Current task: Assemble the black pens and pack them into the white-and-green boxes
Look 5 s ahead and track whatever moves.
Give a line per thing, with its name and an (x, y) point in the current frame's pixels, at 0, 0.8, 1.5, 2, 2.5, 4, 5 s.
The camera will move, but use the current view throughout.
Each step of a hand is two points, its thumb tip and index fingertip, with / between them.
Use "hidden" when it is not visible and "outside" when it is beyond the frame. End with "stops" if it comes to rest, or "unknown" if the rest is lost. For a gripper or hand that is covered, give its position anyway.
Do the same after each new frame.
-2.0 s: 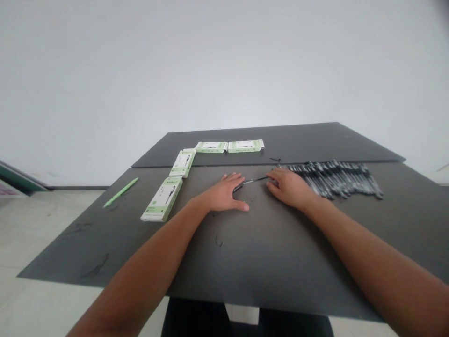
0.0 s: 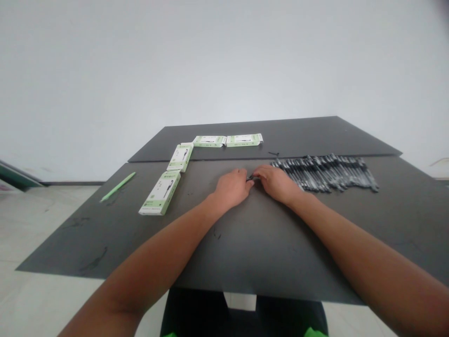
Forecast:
bunch of loose pen parts: (250, 178) (256, 178) (254, 176) (246, 171) (241, 168) (244, 172) (239, 146)
left hand: (252, 183)/(245, 180) (254, 183)/(247, 181) (250, 181)/(249, 182) (242, 176)/(241, 180) (236, 175)/(236, 176) (250, 175)/(246, 182) (239, 148)/(238, 148)
right hand: (261, 177)/(252, 181) (266, 173)/(256, 174) (266, 173)/(256, 172) (266, 174)/(256, 174) (247, 193)/(240, 195) (249, 181)/(251, 185) (251, 182)/(250, 184)

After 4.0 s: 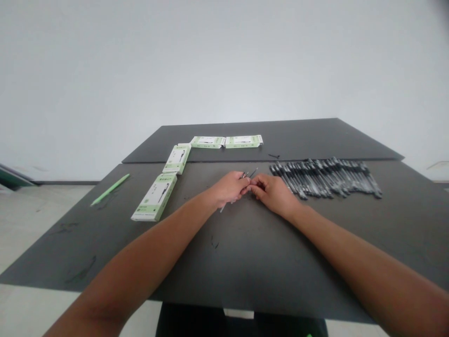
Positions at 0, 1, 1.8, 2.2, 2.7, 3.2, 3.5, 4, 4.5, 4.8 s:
bunch of loose pen parts: (245, 178) (239, 149) (241, 148) (242, 149) (232, 151) stops
left hand: (251, 181)/(247, 188) (239, 151)/(238, 150) (239, 151)/(234, 145) (238, 148)/(236, 149) (270, 154)/(280, 154) (253, 151)/(255, 155) (252, 151)/(255, 154) (244, 184)/(246, 185) (205, 180)/(201, 173) (176, 186)/(164, 179)
right hand: (250, 187)/(252, 191) (252, 188)/(251, 190) (253, 189)/(252, 191) (253, 189)/(252, 191) (255, 190)/(253, 191) (253, 190)/(252, 192) (253, 190)/(253, 193) (254, 193)/(252, 196) stops

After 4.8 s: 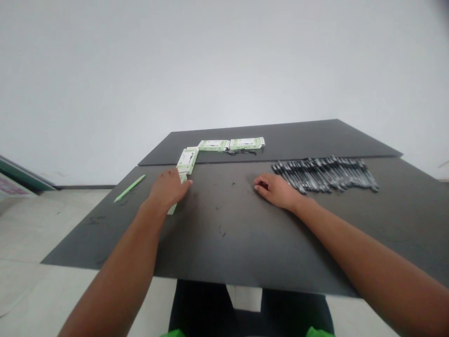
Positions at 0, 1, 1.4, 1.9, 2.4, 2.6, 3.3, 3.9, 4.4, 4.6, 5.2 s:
white-and-green pen box: (173, 191) (238, 181) (234, 180) (232, 178) (235, 181) (235, 183) (233, 185) (230, 184) (229, 181) (229, 179) (229, 174)
left hand: (189, 181)/(179, 176) (242, 192)/(250, 176) (241, 190)/(248, 176) (240, 180)/(241, 177) (245, 198)/(245, 173) (246, 198)/(242, 180) (245, 198)/(241, 183) (245, 197)/(241, 180) (245, 193)/(239, 177) (245, 192)/(239, 176) (243, 185)/(239, 171)
right hand: (257, 188)/(255, 189) (258, 189)/(250, 177) (257, 186)/(246, 180) (256, 175)/(254, 182) (258, 176)/(256, 171) (259, 179)/(256, 176) (255, 182)/(252, 185) (256, 189)/(247, 181) (252, 186)/(245, 175) (253, 184)/(245, 173) (261, 174)/(255, 167)

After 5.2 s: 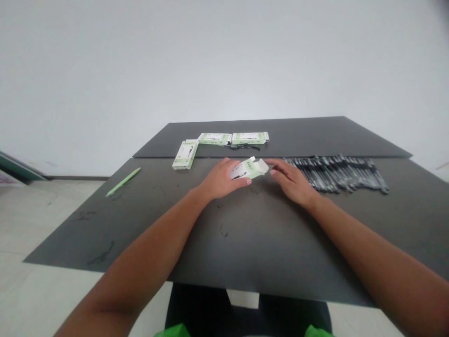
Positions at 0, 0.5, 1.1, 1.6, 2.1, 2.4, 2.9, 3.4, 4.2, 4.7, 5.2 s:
black pen: hidden (284, 174) (284, 174) (282, 172) (283, 170) (284, 170) (283, 170) (281, 173) (292, 156) (281, 160) (267, 168)
right hand: (271, 171)/(264, 163) (297, 165)/(291, 160) (282, 174)/(285, 174) (283, 174)/(286, 178) (285, 174)/(289, 178) (289, 176)/(290, 179) (288, 178)/(287, 182) (281, 176)/(285, 178) (292, 152)/(310, 134) (285, 155)/(293, 142) (276, 162)/(273, 155)

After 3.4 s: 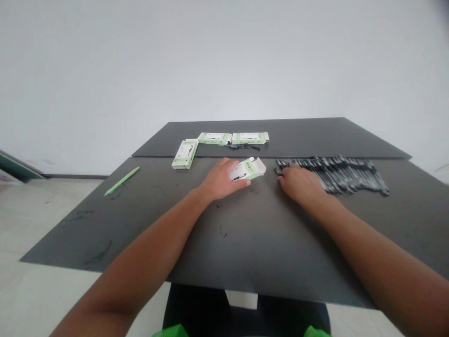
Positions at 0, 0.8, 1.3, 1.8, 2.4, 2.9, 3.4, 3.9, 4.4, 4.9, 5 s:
black pen: (281, 173) (292, 156) (281, 161) (266, 168) (263, 171) hidden hidden hidden hidden hidden hidden
right hand: (281, 176)/(284, 179) (292, 153)/(310, 135) (285, 156)/(293, 143) (276, 163)/(273, 156) (273, 165)/(273, 162) (275, 166)/(271, 165) (282, 160)/(280, 159) (291, 165)/(284, 164) (287, 172)/(285, 173) (286, 177)/(283, 173) (286, 178)/(283, 174)

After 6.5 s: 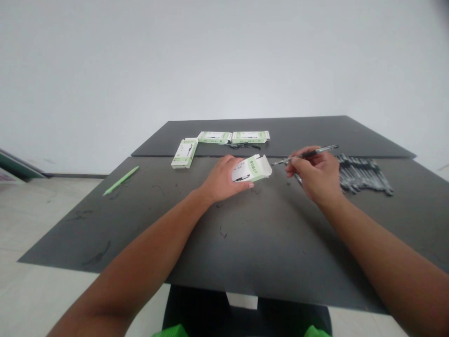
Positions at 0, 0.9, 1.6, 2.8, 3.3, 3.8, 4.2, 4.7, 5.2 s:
black pen: (306, 154) (291, 158) (272, 171) (267, 172) hidden hidden hidden hidden hidden
right hand: (290, 159)/(297, 158) (280, 163)/(298, 144) (271, 170)/(279, 163) (274, 166)/(270, 165) (285, 158)/(283, 160) (294, 168)/(291, 166) (291, 173)/(291, 172) (292, 173)/(292, 175) (291, 174)/(291, 176)

